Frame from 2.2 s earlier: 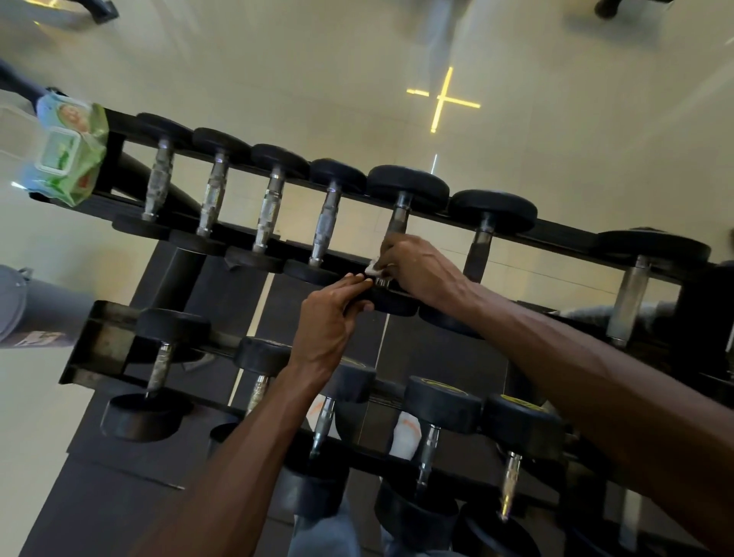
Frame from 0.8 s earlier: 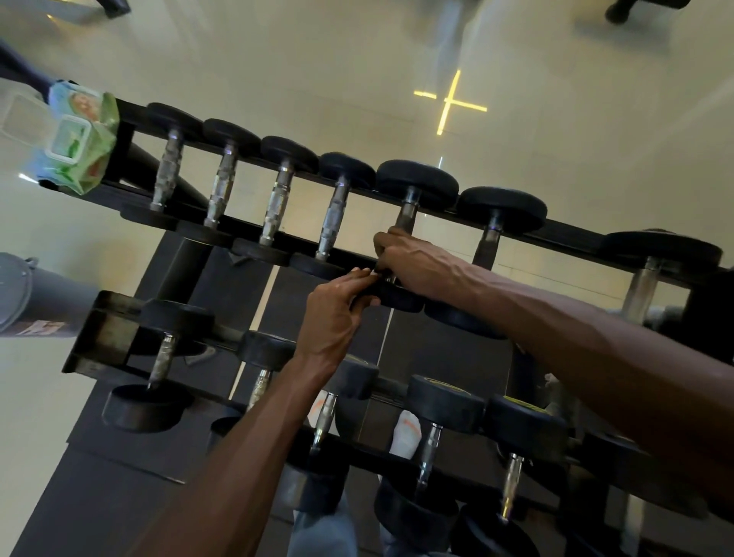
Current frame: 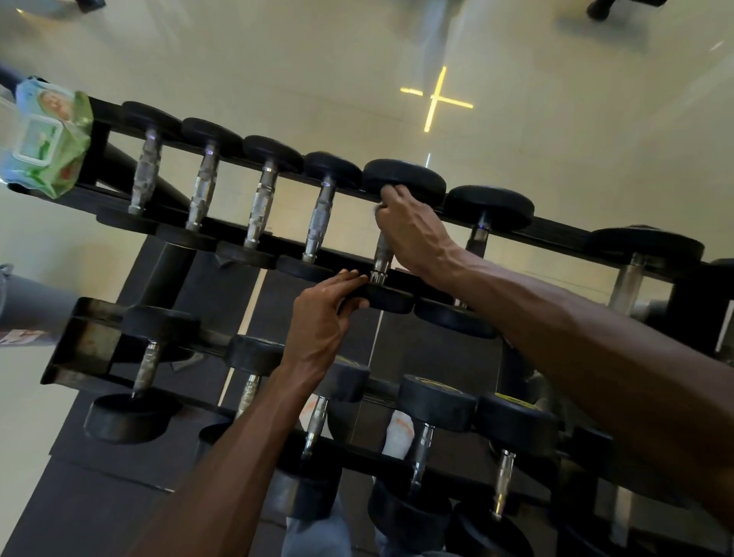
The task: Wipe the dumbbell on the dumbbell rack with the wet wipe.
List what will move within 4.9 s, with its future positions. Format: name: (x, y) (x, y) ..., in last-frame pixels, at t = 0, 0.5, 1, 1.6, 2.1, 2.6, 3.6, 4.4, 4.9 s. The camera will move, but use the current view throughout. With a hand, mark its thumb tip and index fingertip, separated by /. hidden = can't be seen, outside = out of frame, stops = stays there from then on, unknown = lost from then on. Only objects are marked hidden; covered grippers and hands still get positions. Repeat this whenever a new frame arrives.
white wet wipe: (381, 208) (412, 224) (394, 201) (391, 199) (407, 209) (375, 272) (459, 297) stops
left hand: (364, 301)/(364, 275) (364, 301)/(362, 276) (364, 301)/(364, 275) (363, 300)/(364, 276) (363, 300)/(363, 276) (364, 301)/(363, 277) (453, 329)/(450, 305) (464, 329)/(457, 304) (464, 329)/(460, 307)
right hand: (390, 217)/(389, 221) (408, 223)/(404, 222) (396, 212)/(390, 204) (394, 212)/(391, 203) (405, 210)/(408, 205) (378, 273)/(376, 278) (468, 301)/(459, 296) (477, 298)/(473, 300) (464, 296)/(473, 300)

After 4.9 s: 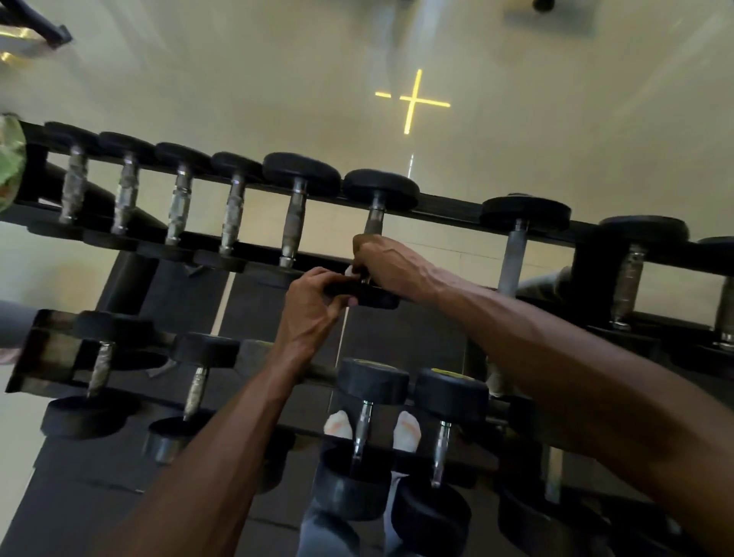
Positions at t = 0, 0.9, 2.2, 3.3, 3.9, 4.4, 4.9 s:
white wet wipe: (353, 271) (359, 265) (359, 250) (351, 266) (372, 204) (380, 205) (379, 210)
right hand: (353, 269)/(362, 273) (358, 266)/(362, 268) (368, 255)/(367, 255) (356, 279)/(361, 276) (373, 207)/(373, 217) (379, 213)/(374, 212) (368, 228)/(363, 223)

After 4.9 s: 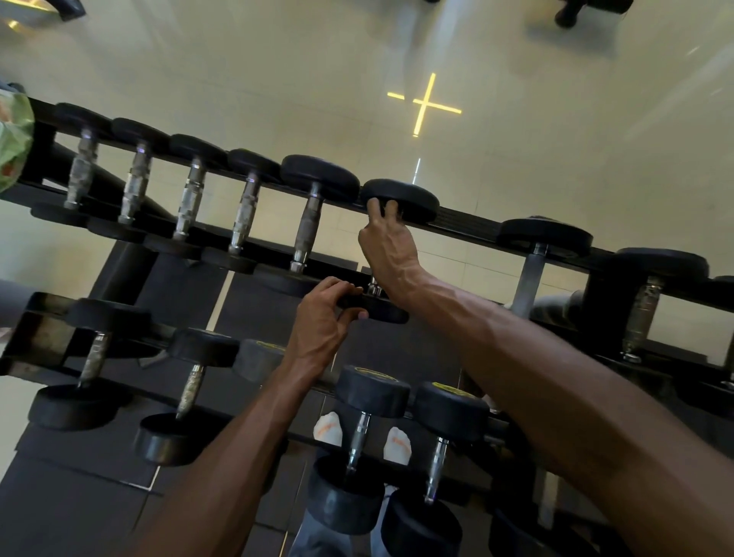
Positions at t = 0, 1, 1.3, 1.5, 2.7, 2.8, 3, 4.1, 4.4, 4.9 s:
white wet wipe: (397, 222) (395, 233) (371, 279) (367, 282) (392, 259) (384, 262) (365, 281) (378, 283) (379, 245) (370, 254)
left hand: (368, 311)/(358, 293) (365, 311)/(360, 291) (367, 311)/(360, 291) (367, 311)/(361, 292) (372, 319)/(389, 295) (371, 322)/(387, 295) (374, 322)/(366, 290) stops
right hand: (384, 239)/(379, 233) (391, 239)/(394, 237) (378, 282)/(374, 284) (368, 284)/(374, 290) (393, 261)/(395, 252) (387, 265)/(388, 255) (364, 292)/(366, 291) (393, 287)/(386, 283) (386, 252)/(387, 253) (365, 267)/(372, 264)

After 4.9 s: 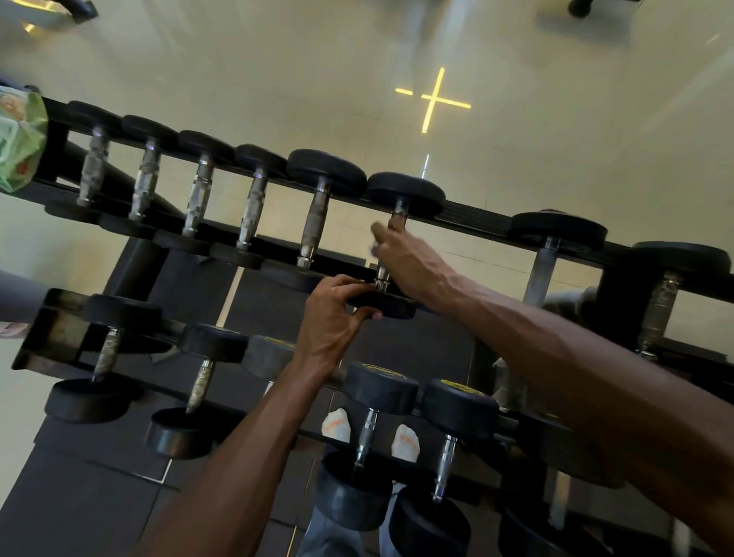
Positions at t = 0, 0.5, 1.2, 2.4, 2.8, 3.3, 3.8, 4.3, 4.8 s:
white wet wipe: (377, 248) (390, 208) (405, 213) (373, 278) (423, 272) (548, 294) (539, 318) (540, 321) (531, 316)
left hand: (382, 313)/(372, 285) (382, 313)/(372, 285) (383, 315)/(372, 284) (383, 315)/(370, 284) (381, 317)/(372, 286) (538, 352)/(523, 318) (542, 355)/(528, 327) (546, 354)/(526, 326) (549, 352)/(525, 324)
right hand: (372, 261)/(379, 258) (395, 218)/(393, 219) (403, 215)/(402, 215) (378, 285)/(376, 283) (424, 273)/(423, 268) (550, 297)/(549, 288) (550, 321)/(544, 320) (543, 331)/(550, 334) (530, 339)/(538, 332)

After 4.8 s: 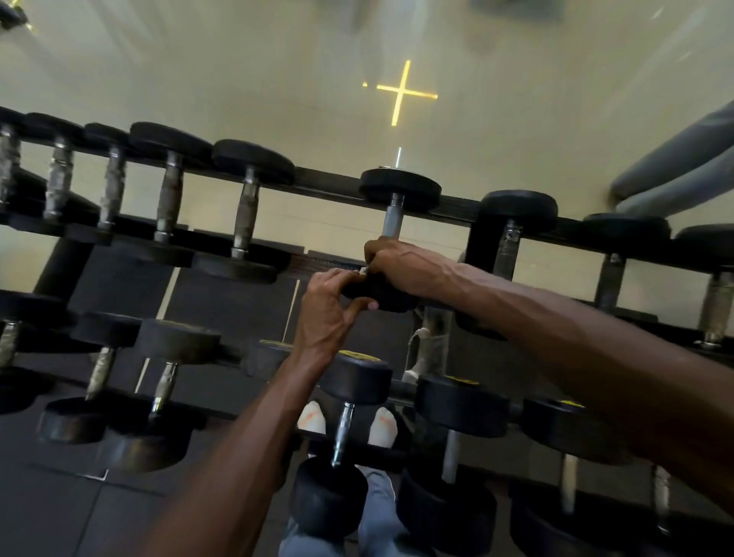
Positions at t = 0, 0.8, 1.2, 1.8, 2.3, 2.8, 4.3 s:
white wet wipe: (365, 270) (367, 270) (367, 272) (376, 273) (378, 248) (381, 223) (405, 213)
right hand: (364, 292)/(374, 285) (370, 287)/(376, 281) (372, 289)/(378, 285) (381, 284)/(382, 280) (382, 258)/(379, 255) (391, 223)/(391, 231) (406, 210)/(411, 208)

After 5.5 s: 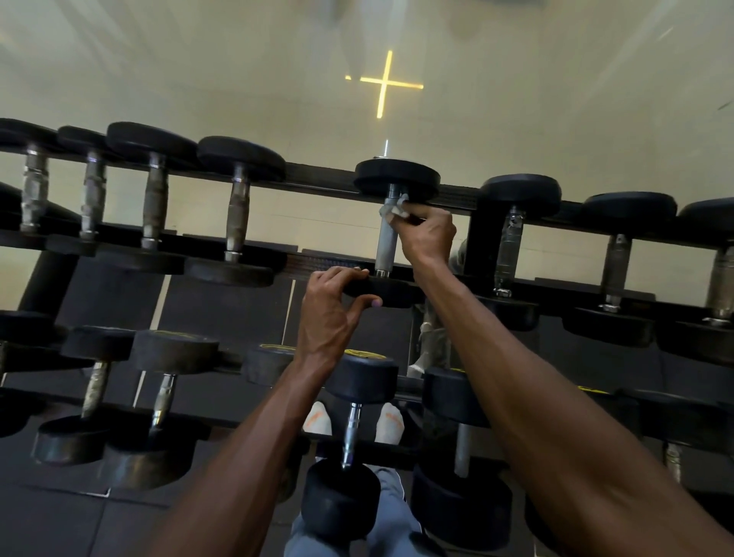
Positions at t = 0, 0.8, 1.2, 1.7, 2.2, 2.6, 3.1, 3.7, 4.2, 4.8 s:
white wet wipe: (393, 208) (385, 267) (401, 240) (411, 227) (406, 227) (388, 227) (371, 251) (366, 261) (377, 231) (365, 265)
left hand: (381, 297)/(363, 275) (380, 299)/(363, 275) (400, 310)/(387, 276) (414, 291)/(412, 284) (398, 306)/(403, 270) (396, 299)/(383, 270) (375, 298)/(368, 272) stops
right hand: (387, 211)/(397, 208) (381, 260)/(394, 259) (396, 236)/(407, 239) (411, 236)/(418, 219) (406, 232)/(404, 214) (389, 233)/(384, 220) (378, 249)/(372, 248) (362, 262)/(375, 266) (388, 231)/(379, 228) (368, 288)/(378, 283)

